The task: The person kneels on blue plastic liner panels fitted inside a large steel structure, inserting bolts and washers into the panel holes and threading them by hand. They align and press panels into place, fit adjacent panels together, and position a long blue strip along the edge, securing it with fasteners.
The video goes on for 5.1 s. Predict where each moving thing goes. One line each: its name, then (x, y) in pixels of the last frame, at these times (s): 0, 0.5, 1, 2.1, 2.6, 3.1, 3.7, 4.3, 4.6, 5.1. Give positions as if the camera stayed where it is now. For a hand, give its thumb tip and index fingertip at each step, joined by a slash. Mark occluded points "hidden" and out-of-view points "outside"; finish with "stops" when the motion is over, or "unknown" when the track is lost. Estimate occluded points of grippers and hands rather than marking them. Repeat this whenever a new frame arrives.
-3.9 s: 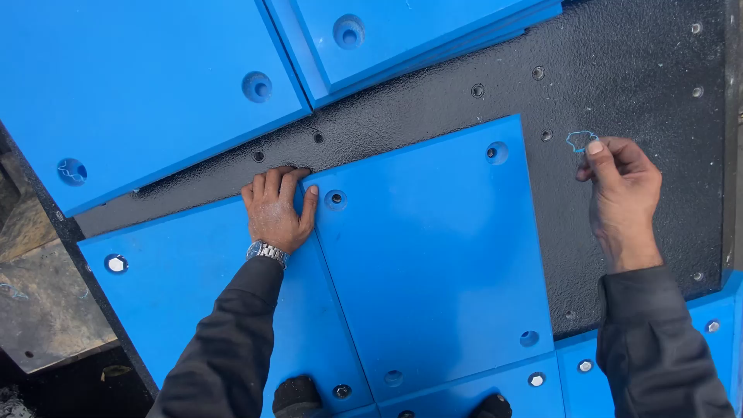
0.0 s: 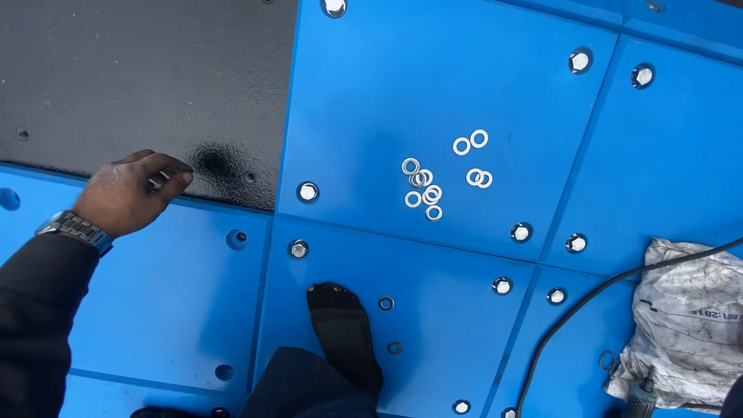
bunch of hex bolts: hidden hidden hidden (424, 228) (408, 235) (399, 237) (278, 145) (91, 221) (154, 228) (163, 210)
steel washer: hidden hidden hidden hidden hidden hidden hidden (390, 111) (260, 179) (252, 199)
left hand: (192, 181)/(184, 176) (428, 196)/(420, 186) (457, 201)/(451, 193) (427, 201)/(444, 205) (420, 209)/(430, 220) (409, 204)/(431, 215) (282, 92)/(287, 130) (124, 199)/(118, 231) (162, 220)/(174, 231) (165, 216)/(164, 203)

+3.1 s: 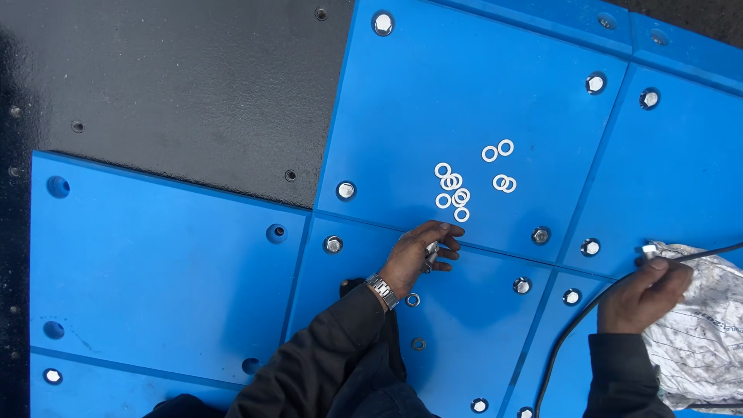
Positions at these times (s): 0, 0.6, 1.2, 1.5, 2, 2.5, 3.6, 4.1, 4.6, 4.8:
bunch of hex bolts: (431, 252) (325, 162) (118, 232) (169, 243) (182, 225) (183, 221) hidden hidden hidden hidden
steel hex bolt: hidden hidden hidden hidden hidden hidden (83, 139) (96, 138) (111, 137) (116, 137)
steel washer: hidden hidden (412, 139) (274, 197) (258, 217) stops
steel washer: hidden hidden hidden hidden (532, 157) (352, 117) (104, 139) hidden hidden hidden
left hand: (443, 221)/(459, 232) (334, 115)/(333, 149) (159, 209)/(145, 243) (182, 234)/(190, 246) (184, 230)/(183, 217) (197, 235)/(198, 219) (112, 213)/(117, 208) (145, 252)/(140, 237) (179, 236)/(176, 221) (197, 238)/(197, 228)
right hand: (659, 273)/(646, 279) (422, 139)/(444, 119) (382, 153)/(388, 141) (242, 208)/(242, 199) (517, 147)/(534, 140) (357, 112)/(366, 99) (109, 136)/(106, 119) (126, 139)/(120, 128) (129, 131)/(145, 118) (130, 136)/(150, 119)

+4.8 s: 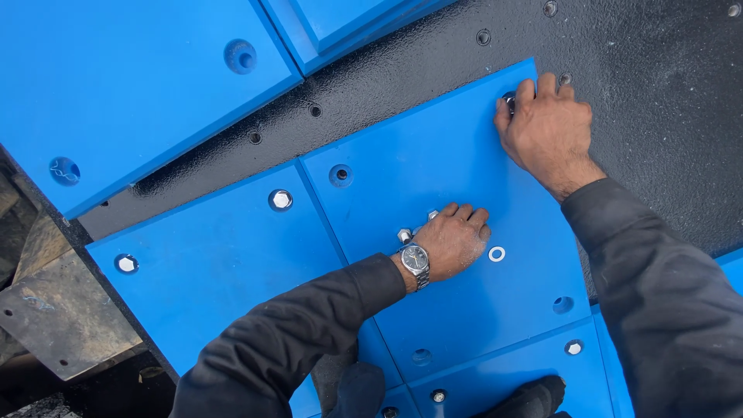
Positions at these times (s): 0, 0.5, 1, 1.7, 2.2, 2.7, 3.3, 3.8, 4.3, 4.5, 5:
steel hex bolt: (511, 102) (518, 108) (525, 113) (511, 91) (514, 79) (514, 79) (514, 79) (514, 79) (514, 79) hidden hidden
steel hex bolt: (404, 236) (404, 236) (404, 236) (385, 216) (335, 171) (347, 168) (354, 148) (382, 177) (408, 178) (426, 181) (429, 173)
steel washer: hidden hidden hidden hidden hidden hidden (674, 362) (686, 318) (595, 287) (583, 279) (610, 246)
left hand: (469, 240)/(473, 229) (477, 246)/(490, 237) (344, 175)/(342, 168) (393, 224)/(388, 207) (337, 183)/(329, 167) (353, 173)/(336, 166) (326, 156)/(321, 149) (353, 166)/(353, 157) (371, 164)/(366, 155) (374, 165)/(382, 160) (376, 151)/(377, 143)
right hand: (506, 102)/(537, 103) (514, 106)/(542, 112) (525, 108)/(552, 114) (507, 97)/(521, 107) (550, 182)/(569, 186) (698, 311)/(711, 319) (664, 364)/(689, 364) (673, 318)/(681, 327) (610, 296)/(613, 286) (596, 288)/(600, 283) (556, 241)/(562, 226)

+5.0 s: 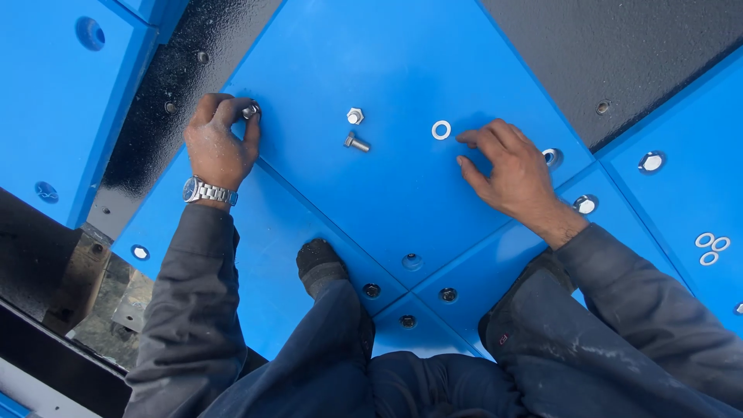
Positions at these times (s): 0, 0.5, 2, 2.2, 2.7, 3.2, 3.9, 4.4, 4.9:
steel hex bolt: (250, 111) hidden (211, 99) stops
steel hex bolt: (355, 116) (355, 116) (536, 185) (537, 180) (537, 178) (528, 172) (528, 152) (528, 146) (527, 146)
steel hex bolt: (356, 143) (356, 143) (356, 143) (356, 143) (361, 141) (352, 142) (381, 253) (400, 252) (401, 252)
steel washer: (441, 130) (428, 139) hidden hidden (391, 257) (391, 257) (391, 257) hidden hidden
left hand: (254, 116)/(248, 107) (249, 137)/(252, 126) (398, 293)/(411, 274) (395, 292)/(404, 276) (356, 149)/(356, 137) (351, 156)/(354, 114) (371, 261)/(379, 246) (384, 269)/(398, 252) (391, 273)/(402, 258)
right hand: (461, 161)/(461, 143) (427, 152)/(428, 131) (533, 191)/(541, 178) (533, 190)/(542, 177) (533, 185)/(553, 177) (523, 180)/(546, 179) (523, 159)/(547, 159) (521, 159)/(543, 152) (526, 153)/(550, 152)

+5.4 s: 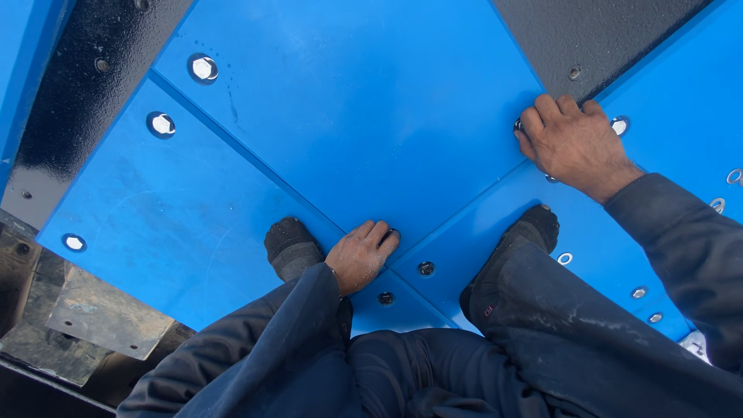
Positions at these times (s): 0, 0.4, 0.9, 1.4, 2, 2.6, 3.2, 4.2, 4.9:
steel hex bolt: (520, 124) (519, 131) (521, 127) (519, 124) (508, 116) (512, 111) (510, 116) (515, 125) (514, 121)
left hand: (385, 251)/(396, 235) (385, 253)/(398, 236) (390, 257)/(400, 241) (393, 257)/(402, 242) (392, 256)/(405, 240) (392, 256)/(402, 240) (392, 253)/(397, 240) (408, 266)/(416, 250) (420, 263)/(428, 250)
right hand: (521, 138)/(537, 122) (515, 143)/(542, 138) (517, 133)/(541, 138) (518, 131)/(542, 135) (508, 127)/(530, 122) (506, 117)/(535, 123) (507, 125)/(531, 122) (511, 130)/(534, 119) (518, 134)/(530, 118)

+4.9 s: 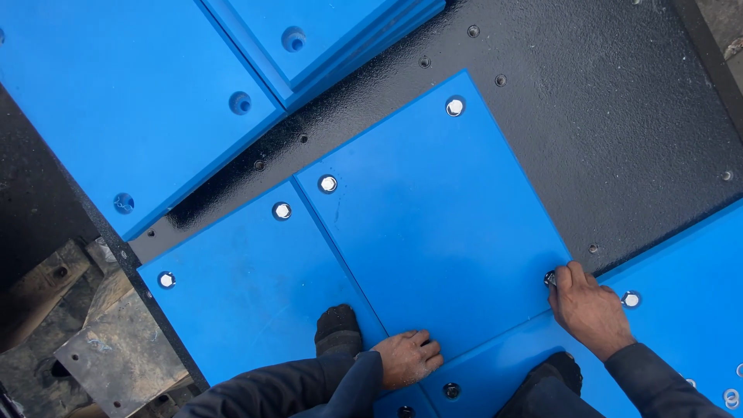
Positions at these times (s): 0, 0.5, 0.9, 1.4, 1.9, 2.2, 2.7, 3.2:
blue plastic liner panel: (319, 29) (319, 29) (319, 29) (319, 29) (319, 29) outside outside (377, 94)
left hand: (430, 370)/(441, 359) (435, 382)/(446, 374) (437, 383)/(446, 377) (431, 380)/(442, 370) (408, 284)/(412, 274) (318, 95)/(300, 43) (334, 87)/(332, 38) (454, 238)/(452, 227)
right hand: (553, 290)/(566, 282) (544, 286)/(566, 287) (548, 291)/(571, 292) (544, 299)/(561, 290) (547, 298)/(567, 306) (526, 285)/(546, 298) (505, 297)/(517, 297) (489, 314)/(502, 321)

